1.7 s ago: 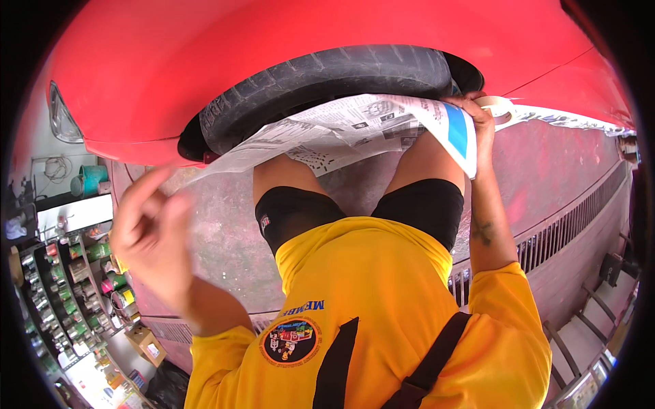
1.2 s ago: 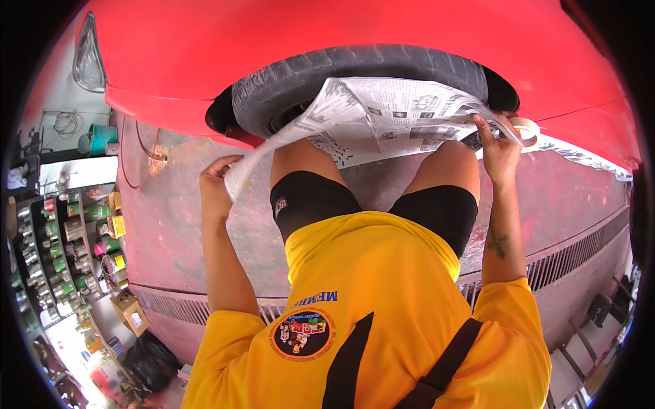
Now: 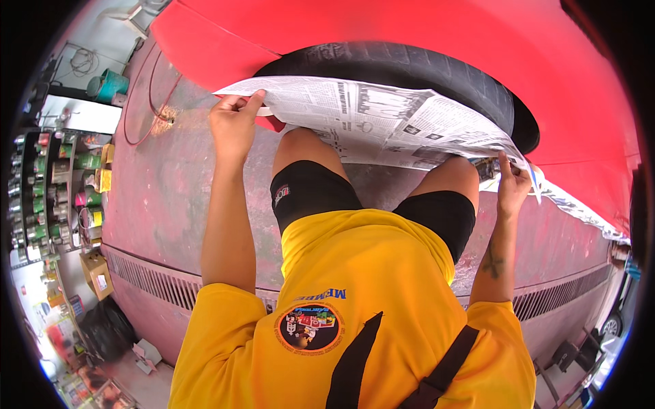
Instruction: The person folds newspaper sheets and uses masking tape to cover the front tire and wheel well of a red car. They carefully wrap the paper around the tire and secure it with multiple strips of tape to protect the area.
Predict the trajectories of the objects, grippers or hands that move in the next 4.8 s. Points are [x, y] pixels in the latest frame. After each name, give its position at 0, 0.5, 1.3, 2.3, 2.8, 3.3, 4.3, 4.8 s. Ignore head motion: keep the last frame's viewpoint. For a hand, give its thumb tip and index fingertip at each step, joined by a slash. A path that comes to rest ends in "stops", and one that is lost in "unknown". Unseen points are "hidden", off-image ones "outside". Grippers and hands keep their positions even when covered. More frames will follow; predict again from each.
newspaper sheet: [379, 121] [383, 115] [376, 114] [361, 87] [429, 117] [381, 131] [391, 127] [387, 122]
masking tape roll: [534, 180] [534, 186] [537, 184] [573, 188] [547, 124] [544, 168] [547, 189] [549, 182]
masking tape strip: [264, 110] [263, 108] [263, 107] [229, 101] hidden hidden hidden hidden
left hand: [261, 92]/[257, 104] [258, 89]/[258, 98] [260, 91]/[256, 107] [217, 83]/[211, 80] [385, 108]/[406, 73] [242, 114]/[238, 102] [252, 103]/[250, 92] [239, 102]/[237, 96]
right hand: [502, 155]/[502, 155] [503, 156]/[502, 157] [504, 156]/[505, 155] [515, 154]/[545, 141] [469, 124]/[469, 101] [503, 137]/[508, 135] [520, 151]/[523, 149] [522, 145]/[524, 143]

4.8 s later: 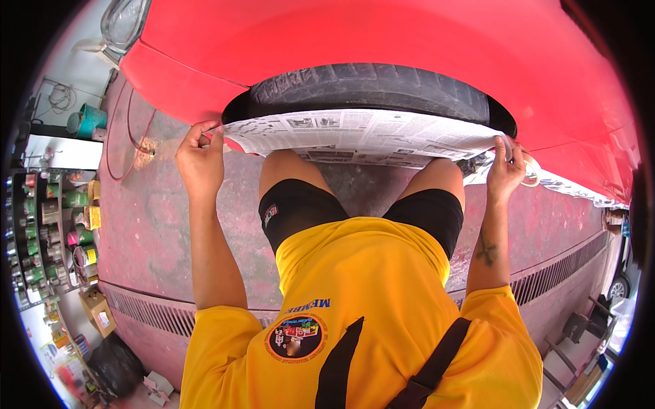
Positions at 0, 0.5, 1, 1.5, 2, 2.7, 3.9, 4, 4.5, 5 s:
newspaper sheet: [363, 136] [362, 134] [364, 133] [365, 133] [386, 128] [431, 134] [346, 123] [342, 122] [335, 124] [344, 123]
masking tape roll: [530, 171] [528, 175] [513, 167] [508, 164] [468, 174] [499, 159] [495, 141] [496, 141] [491, 141] [506, 145]
masking tape strip: hidden hidden hidden [321, 162] [451, 163] [503, 133] [490, 116] [490, 115] [479, 111] [486, 111]
left hand: [218, 132]/[215, 125] [218, 121]/[215, 116] [209, 119]/[189, 119] [304, 157]/[300, 134] [423, 172]/[427, 139] [420, 155]/[445, 149] [429, 128]/[454, 112] [430, 128]/[455, 112] [432, 132]/[457, 115] [437, 148]/[469, 125]
right hand: [499, 139]/[501, 136] [500, 136]/[503, 136] [493, 122]/[494, 123] [495, 115]/[492, 128] [436, 177]/[435, 164] [485, 132]/[483, 132] [474, 108]/[470, 107] [473, 106]/[470, 106] [473, 101]/[476, 104] [486, 122]/[486, 118]

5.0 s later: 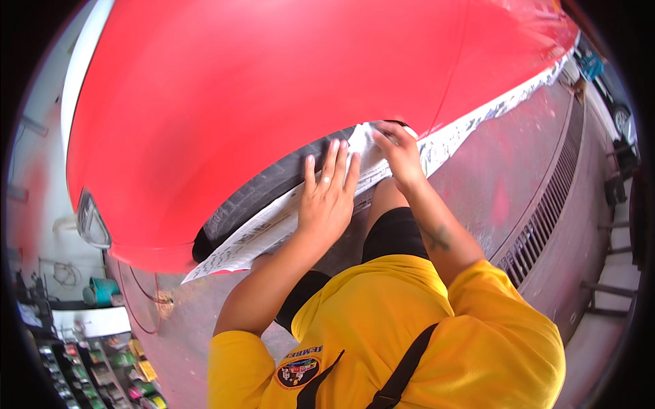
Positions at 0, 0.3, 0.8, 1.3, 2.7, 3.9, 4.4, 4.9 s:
newspaper sheet: [287, 213] [302, 210] [302, 210] [302, 210] [302, 210] [302, 183] [316, 183] [315, 186]
masking tape roll: [408, 135] [363, 235] [312, 247] [317, 256] [315, 250] hidden hidden hidden
left hand: [349, 192]/[356, 156] [313, 249]/[308, 243] [318, 266]/[301, 248] [326, 271]/[307, 257] [312, 264]/[310, 263] [225, 246]/[216, 237] [211, 237]/[210, 229] [212, 237]/[214, 229]
right hand: [377, 134]/[377, 129] [360, 240]/[368, 198] [328, 266]/[306, 224] [332, 269]/[300, 235] [320, 264]/[292, 238] [262, 245]/[221, 228] [247, 248]/[213, 215] [255, 258]/[216, 226]

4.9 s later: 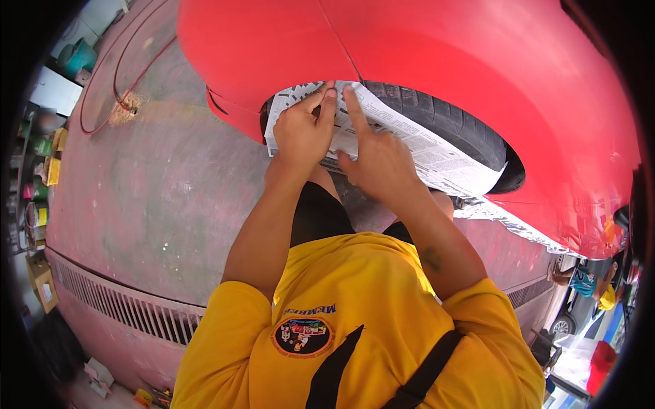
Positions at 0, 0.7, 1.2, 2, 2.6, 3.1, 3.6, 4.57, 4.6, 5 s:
newspaper sheet: [414, 148] [403, 137] [417, 146] [420, 152] [416, 153] [414, 154] [416, 155] [405, 162] [408, 162] [397, 154]
masking tape strip: hidden [321, 145] [332, 117] [373, 99] [374, 94] [372, 96] [365, 91] stops
left hand: [334, 91]/[329, 85] [329, 93]/[326, 88] [318, 96]/[327, 88] [366, 101]/[353, 87] [368, 99]/[359, 96] [365, 98]/[358, 85] [342, 96]/[331, 80] [361, 103]/[328, 68] [362, 104]/[329, 67] [353, 104]/[325, 67]
right hand: [350, 155]/[362, 91] [372, 159]/[374, 104] [357, 147]/[354, 90] [350, 143]/[352, 121] [349, 149]/[355, 147] [349, 141]/[347, 124] [343, 145]/[345, 113] [428, 205]/[438, 191] [432, 204]/[442, 191] [403, 192]/[409, 182]

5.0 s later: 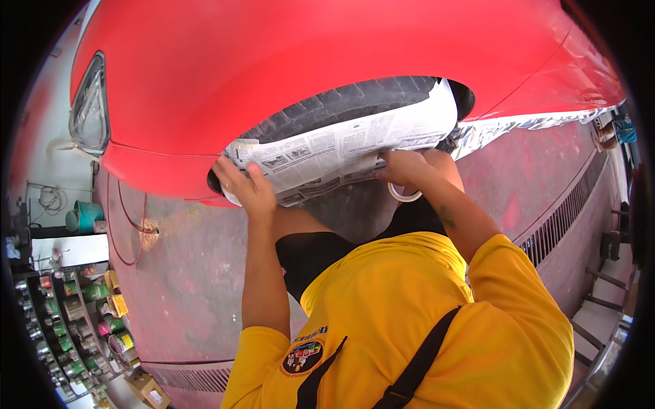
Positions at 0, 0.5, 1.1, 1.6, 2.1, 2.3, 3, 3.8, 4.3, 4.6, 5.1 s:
newspaper sheet: [338, 153] [349, 147] stops
masking tape roll: [404, 190] [380, 198] [382, 200] [384, 211] [398, 199] [398, 195] [470, 152] [403, 123] [455, 124] [475, 151] [442, 179]
masking tape strip: hidden hidden hidden hidden hidden hidden [371, 161] [362, 118] stops
left hand: [255, 157]/[220, 147] [354, 198]/[349, 186] [381, 213]/[372, 202] [371, 213]/[368, 210] [377, 208]/[374, 204] [383, 200]/[378, 194] [346, 181]/[344, 176] [340, 126]/[329, 130] [326, 127]/[301, 148] [358, 126]/[338, 141] [426, 194]/[433, 170]
right hand: [381, 175]/[385, 160] [383, 214]/[382, 171] [383, 217]/[383, 174] [387, 230]/[380, 182] [403, 220]/[398, 172] [401, 217]/[397, 166] [461, 153]/[455, 148] [357, 123]/[371, 128] [377, 112]/[411, 125] [423, 156]/[443, 151] [428, 202]/[458, 156]

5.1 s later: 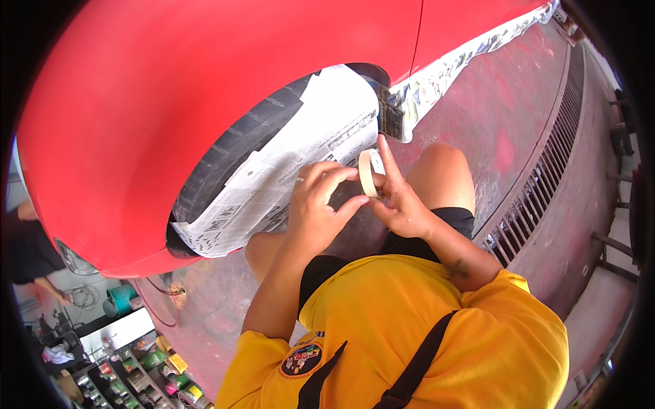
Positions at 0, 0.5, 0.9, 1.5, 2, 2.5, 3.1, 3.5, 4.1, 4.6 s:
masking tape roll: [372, 173] [364, 171] [367, 183] [377, 170] [461, 119] [412, 115] [384, 117] [392, 126] [370, 118] [383, 102]
masking tape strip: hidden hidden hidden [359, 178] [389, 131] [406, 80] [385, 90] [392, 96] [369, 85] [351, 88]
left hand: [359, 197]/[351, 172] [366, 191]/[357, 172] [356, 190]/[351, 185] [350, 180]/[342, 181] [375, 140]/[367, 141] [362, 106]/[358, 81] [350, 84]/[348, 75] stops
right hand: [371, 200]/[384, 137] [368, 199]/[373, 137] [370, 211]/[359, 150] [376, 182]/[368, 140] [421, 113]/[412, 110] [388, 103]/[406, 88] [363, 107]/[383, 98] [356, 92]/[394, 103] [371, 87]/[362, 92] [355, 87]/[351, 98]

